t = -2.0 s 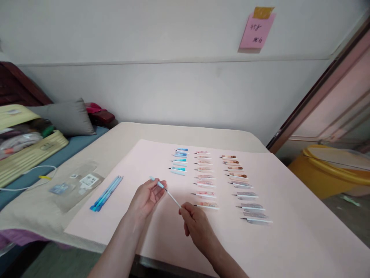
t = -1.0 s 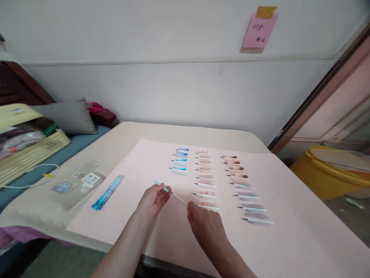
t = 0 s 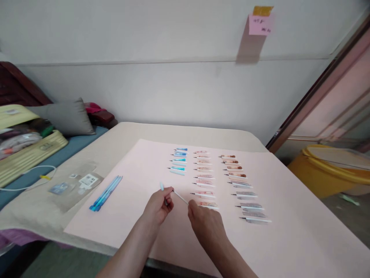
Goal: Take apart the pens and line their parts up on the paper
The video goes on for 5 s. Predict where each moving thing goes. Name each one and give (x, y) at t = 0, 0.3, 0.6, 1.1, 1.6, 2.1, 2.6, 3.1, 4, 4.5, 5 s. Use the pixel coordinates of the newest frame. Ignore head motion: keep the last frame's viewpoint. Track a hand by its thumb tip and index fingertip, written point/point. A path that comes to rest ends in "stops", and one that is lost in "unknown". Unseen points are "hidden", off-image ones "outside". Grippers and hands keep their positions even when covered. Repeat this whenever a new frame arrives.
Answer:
pale teal pen front section: (162, 188) (157, 190) (158, 190) (160, 190) (159, 191) (159, 186) (162, 188) (166, 191) (165, 190) (180, 198) (178, 198)
left hand: (173, 187)/(170, 189) (167, 183)/(165, 185) (168, 183)/(165, 185) (170, 185)/(167, 186) (160, 181)/(161, 184) (160, 183)/(158, 183) (164, 184)/(162, 184) (167, 187)/(165, 187) (166, 186)/(164, 185) (180, 195)/(179, 194) (180, 195)/(178, 195)
right hand: (192, 207)/(193, 212) (191, 207)/(192, 212) (191, 207)/(192, 212) (191, 206)/(192, 211) (192, 206)/(192, 211) (190, 209)/(190, 213) (190, 209)/(190, 214) (192, 210)/(193, 215) (192, 206)/(192, 211) (189, 199)/(189, 211) (185, 202)/(185, 213)

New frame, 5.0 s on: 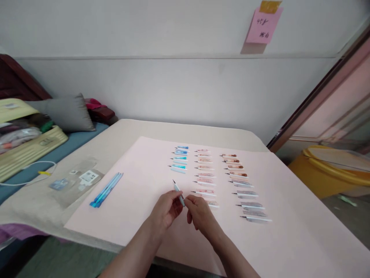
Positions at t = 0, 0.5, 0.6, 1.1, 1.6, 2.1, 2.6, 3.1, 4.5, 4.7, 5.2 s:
teal pen barrel: hidden (200, 206) (201, 207) (196, 208) (195, 209) (185, 196) (182, 193) (181, 190) hidden (179, 175) (179, 175)
pale teal pen front section: (179, 196) (183, 201) (189, 205) (191, 206) (190, 206) (180, 195) (177, 193) (178, 192) hidden (179, 178) (179, 178)
white pen refill: (179, 191) (184, 197) (191, 203) (191, 198) (188, 198) (177, 188) (173, 188) (176, 187) hidden (172, 175) (172, 175)
left hand: (181, 192)/(179, 193) (186, 196)/(184, 195) (193, 201)/(192, 200) (196, 202)/(196, 200) (196, 203)/(196, 201) (184, 190)/(184, 190) (181, 189)/(180, 190) (176, 182)/(174, 184) unknown
right hand: (186, 200)/(186, 210) (194, 193)/(193, 196) (196, 192)/(193, 195) (192, 193)/(192, 198) (189, 191)/(185, 195) (191, 190)/(186, 190) (181, 196)/(182, 193) (184, 194)/(185, 190) (202, 189)/(201, 185) (203, 189)/(202, 185) (204, 192)/(201, 190)

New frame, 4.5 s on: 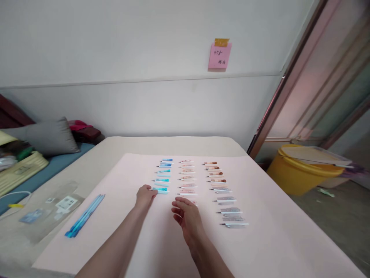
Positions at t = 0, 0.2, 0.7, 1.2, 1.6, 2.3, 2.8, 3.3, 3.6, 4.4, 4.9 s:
blue pen barrel: (80, 225) (80, 225) (80, 225) (73, 231) (145, 208) (161, 229) (157, 220) (157, 220) (159, 225) (161, 225) (163, 229)
pale blue pen front section: (97, 204) (97, 204) (97, 204) (98, 201) (136, 190) (149, 203) (151, 209) (152, 211) (152, 204) (151, 202) (142, 196)
right hand: (177, 202)/(177, 198) (177, 202)/(178, 198) (178, 205)/(177, 202) (158, 224)/(157, 226) (161, 217)/(159, 220) (160, 212)/(155, 223) (157, 219)/(156, 229) (158, 217)/(156, 228) (158, 215)/(157, 226) (161, 215)/(159, 225) (162, 219)/(159, 225)

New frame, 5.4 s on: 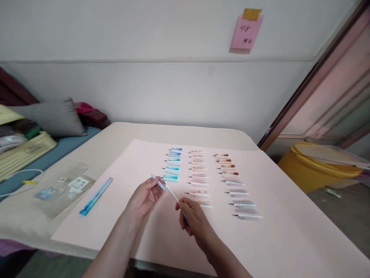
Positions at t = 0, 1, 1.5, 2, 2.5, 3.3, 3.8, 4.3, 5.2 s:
blue pen barrel: (184, 215) (180, 207) hidden hidden hidden (198, 212) (198, 212) (197, 214) hidden
pale blue pen front section: (158, 182) (162, 185) (153, 183) (153, 189) (152, 186) (174, 194) (170, 194) (174, 194) (175, 196)
white pen refill: (172, 194) (173, 199) (174, 196) (177, 194) (178, 191) (188, 180) (186, 182) (183, 183) (179, 190)
left hand: (158, 179)/(158, 177) (162, 180)/(163, 182) (152, 180)/(151, 180) (159, 184)/(157, 183) (164, 183)/(161, 185) (183, 194)/(183, 196) (172, 188)/(172, 190) (173, 189)/(174, 192) (176, 191)/(176, 192)
right hand: (180, 204)/(177, 210) (180, 206)/(178, 214) (186, 205)/(188, 216) (189, 203)/(190, 214) (189, 201)/(189, 210) (192, 192)/(187, 196) (191, 193)/(185, 199) (189, 196)/(183, 201) (187, 201)/(184, 209)

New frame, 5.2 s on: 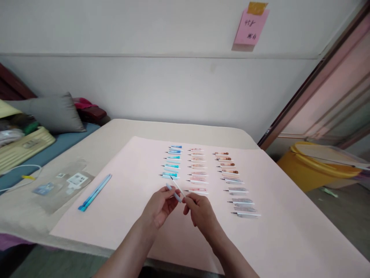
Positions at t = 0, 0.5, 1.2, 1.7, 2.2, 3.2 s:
blue pen barrel: hidden hidden (197, 213) (194, 209) (189, 210) (167, 185)
pale blue pen front section: (175, 193) (175, 194) (169, 191) (187, 207) (185, 205) (164, 186)
white pen refill: (179, 187) (176, 191) (171, 191) (187, 198) (183, 197) (161, 182)
left hand: (175, 188)/(175, 189) (177, 192)/(176, 190) (173, 189)/(171, 188) (192, 204)/(191, 199) (191, 203)/(190, 201) (166, 187)/(165, 186)
right hand: (186, 198)/(183, 206) (185, 203)/(182, 213) (188, 196)/(189, 200) (189, 193)/(191, 198) (184, 193)/(186, 199) (172, 187)/(173, 183)

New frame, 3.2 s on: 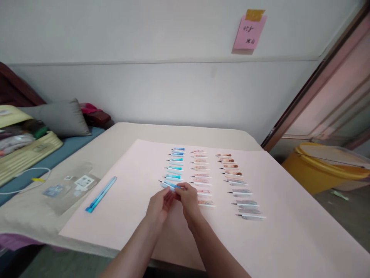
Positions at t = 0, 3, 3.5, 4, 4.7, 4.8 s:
teal pen: (103, 195) hidden (172, 188) (177, 195) (179, 203) (178, 198)

